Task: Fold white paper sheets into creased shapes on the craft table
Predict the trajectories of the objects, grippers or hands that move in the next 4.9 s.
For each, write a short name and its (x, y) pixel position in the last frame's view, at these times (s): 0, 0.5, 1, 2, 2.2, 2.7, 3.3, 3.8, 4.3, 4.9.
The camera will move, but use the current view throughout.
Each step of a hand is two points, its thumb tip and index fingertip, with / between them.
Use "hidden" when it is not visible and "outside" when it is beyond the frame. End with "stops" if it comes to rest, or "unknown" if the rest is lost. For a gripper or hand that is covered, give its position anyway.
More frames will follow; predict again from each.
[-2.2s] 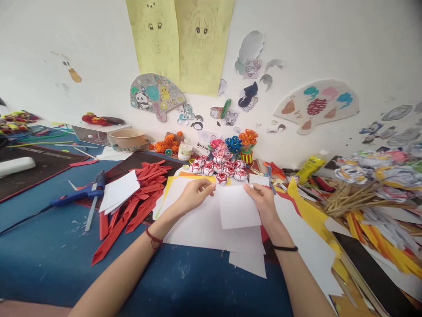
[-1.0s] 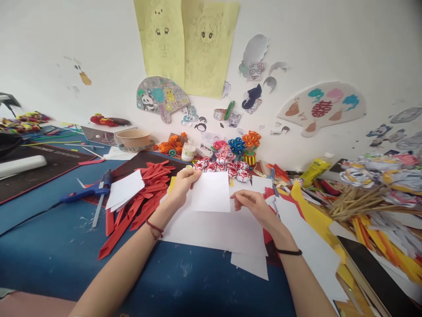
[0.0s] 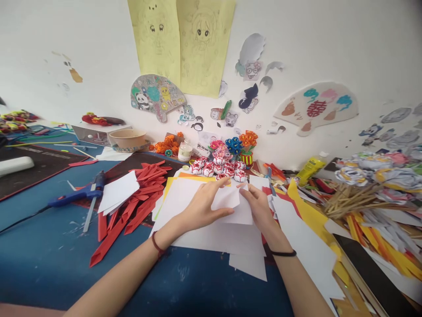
white paper square: (226, 197) (213, 193) (212, 200) (207, 212) (207, 214) (207, 213) (212, 214) stops
white paper square: (239, 214) (226, 219) (228, 231) (240, 231) (241, 234) (240, 233) (245, 228) (246, 226) (245, 229) (244, 230)
left hand: (231, 208)/(231, 180) (212, 182)/(214, 179) (208, 187)/(208, 179) (223, 204)/(222, 207) (222, 205)/(222, 208) (223, 202)/(224, 206) (215, 197)/(215, 200) (215, 199)/(215, 202) stops
right hand: (241, 189)/(238, 191) (232, 197)/(231, 189) (232, 202)/(233, 207) (227, 208)/(223, 211) (226, 208)/(223, 212) (227, 204)/(226, 209) (231, 204)/(230, 206) stops

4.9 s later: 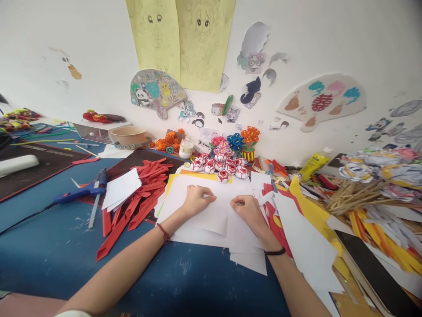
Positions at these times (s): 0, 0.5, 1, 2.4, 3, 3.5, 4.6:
white paper square: (213, 213) (213, 213) (212, 212) (212, 205) stops
left hand: (215, 197)/(215, 199) (215, 197)/(215, 199) (215, 197)/(215, 200) (205, 192)/(205, 186) (204, 192)/(205, 189) (204, 198)/(208, 190) (203, 198)/(208, 192)
right hand: (234, 203)/(230, 205) (234, 203)/(230, 205) (233, 203)/(230, 205) (236, 199)/(236, 205) stops

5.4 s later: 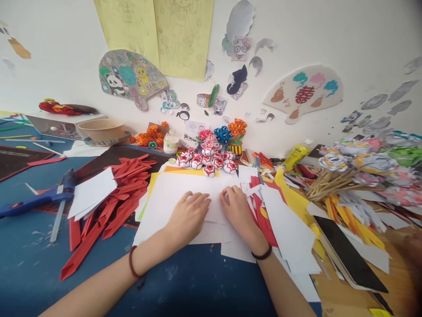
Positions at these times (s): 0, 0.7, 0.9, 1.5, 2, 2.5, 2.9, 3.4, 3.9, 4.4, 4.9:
white paper square: (204, 203) (204, 204) (204, 204) (207, 205) (206, 205) (206, 204) (206, 204) (209, 207) (228, 215) (223, 220) (225, 204)
left hand: (204, 207)/(212, 200) (206, 213)/(215, 200) (206, 213)/(215, 201) (212, 216)/(218, 199) (212, 217)/(217, 200) (208, 215)/(213, 200) (209, 221)/(208, 199) (216, 211)/(215, 211) (241, 219)/(238, 212) (225, 218)/(218, 201) (224, 199)/(219, 194)
right hand: (223, 194)/(223, 197) (223, 212)/(220, 197) stops

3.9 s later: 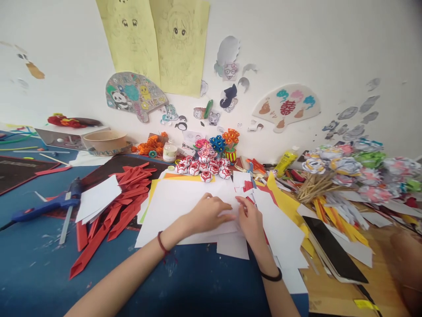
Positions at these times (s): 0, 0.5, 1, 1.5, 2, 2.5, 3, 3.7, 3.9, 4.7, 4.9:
white paper square: (223, 216) (219, 221) (220, 206) (221, 205) (220, 206) (104, 180) (107, 190) stops
white paper square: (231, 225) (231, 225) (231, 225) (231, 225) (231, 225) (231, 225) (231, 225) (229, 232) (226, 233) (214, 223) (213, 229)
left hand: (233, 217)/(231, 212) (220, 219)/(214, 204) (219, 200)/(214, 197) (210, 209)/(211, 190) (209, 201)/(203, 206) (84, 185)/(80, 186) (179, 200)/(182, 197) (224, 257)/(220, 228) (219, 246)/(218, 233) (218, 223)/(216, 195) (217, 221)/(216, 193)
right hand: (243, 205)/(236, 198) (238, 209)/(229, 202) (229, 208)/(237, 192) (227, 209)/(225, 200) (221, 215)/(220, 204) (223, 213)/(220, 205) (227, 211)/(224, 205) (232, 210)/(228, 205) (234, 210)/(229, 204) (227, 184)/(220, 182) (229, 185)/(223, 184)

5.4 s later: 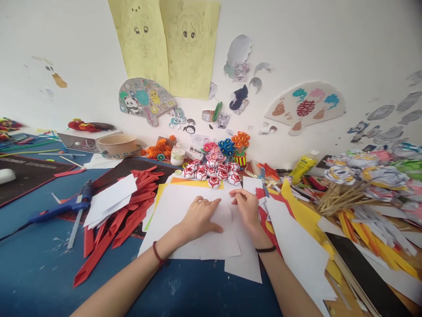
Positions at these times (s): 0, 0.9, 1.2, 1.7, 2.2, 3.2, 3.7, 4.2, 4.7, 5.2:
white paper square: (220, 234) (212, 196) (213, 197) (214, 197) (213, 197) (212, 198) (213, 198) (211, 197) (212, 198) (212, 203)
left hand: (222, 232)/(220, 201) (210, 187)/(206, 180) (210, 189)/(207, 182) (212, 189)/(208, 183) (211, 189)/(208, 184) (211, 189)/(207, 184) (211, 189)/(207, 184) (209, 188)/(205, 183) (211, 191)/(207, 187) (215, 201)/(213, 196)
right hand: (239, 195)/(232, 194) (222, 195)/(220, 198) (224, 194)/(222, 199) (227, 193)/(226, 201) (226, 195)/(225, 199) (229, 192)/(228, 200) (229, 192)/(228, 201) (220, 198)/(220, 208) (220, 200)/(225, 211) (220, 202)/(227, 214)

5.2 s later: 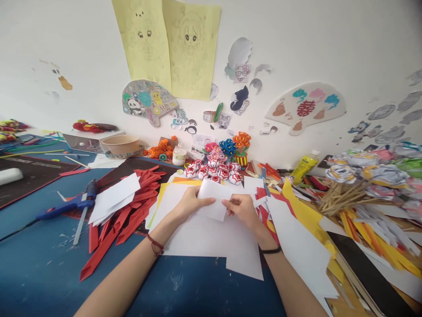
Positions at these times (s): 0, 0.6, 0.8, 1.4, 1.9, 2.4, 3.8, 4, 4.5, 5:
white paper square: (214, 200) (220, 196) (218, 197) (214, 202) (212, 204) (211, 204) (209, 211) (210, 209) (214, 204) (218, 201)
left hand: (217, 198)/(214, 194) (202, 187)/(199, 189) (202, 185)/(201, 186) (207, 194)/(198, 198) (206, 190)/(197, 195) (204, 188)/(199, 193) (202, 188)/(194, 194) (203, 187)/(198, 195) (206, 190)/(201, 198) (207, 193)/(203, 201)
right hand: (222, 199)/(229, 212) (229, 197)/(235, 207) (228, 198)/(234, 208) (223, 201)/(231, 212) (221, 204)/(229, 213) (221, 205)/(229, 214) (219, 211)/(226, 219) (220, 209)/(227, 217) (224, 204)/(229, 213) (229, 199)/(234, 209)

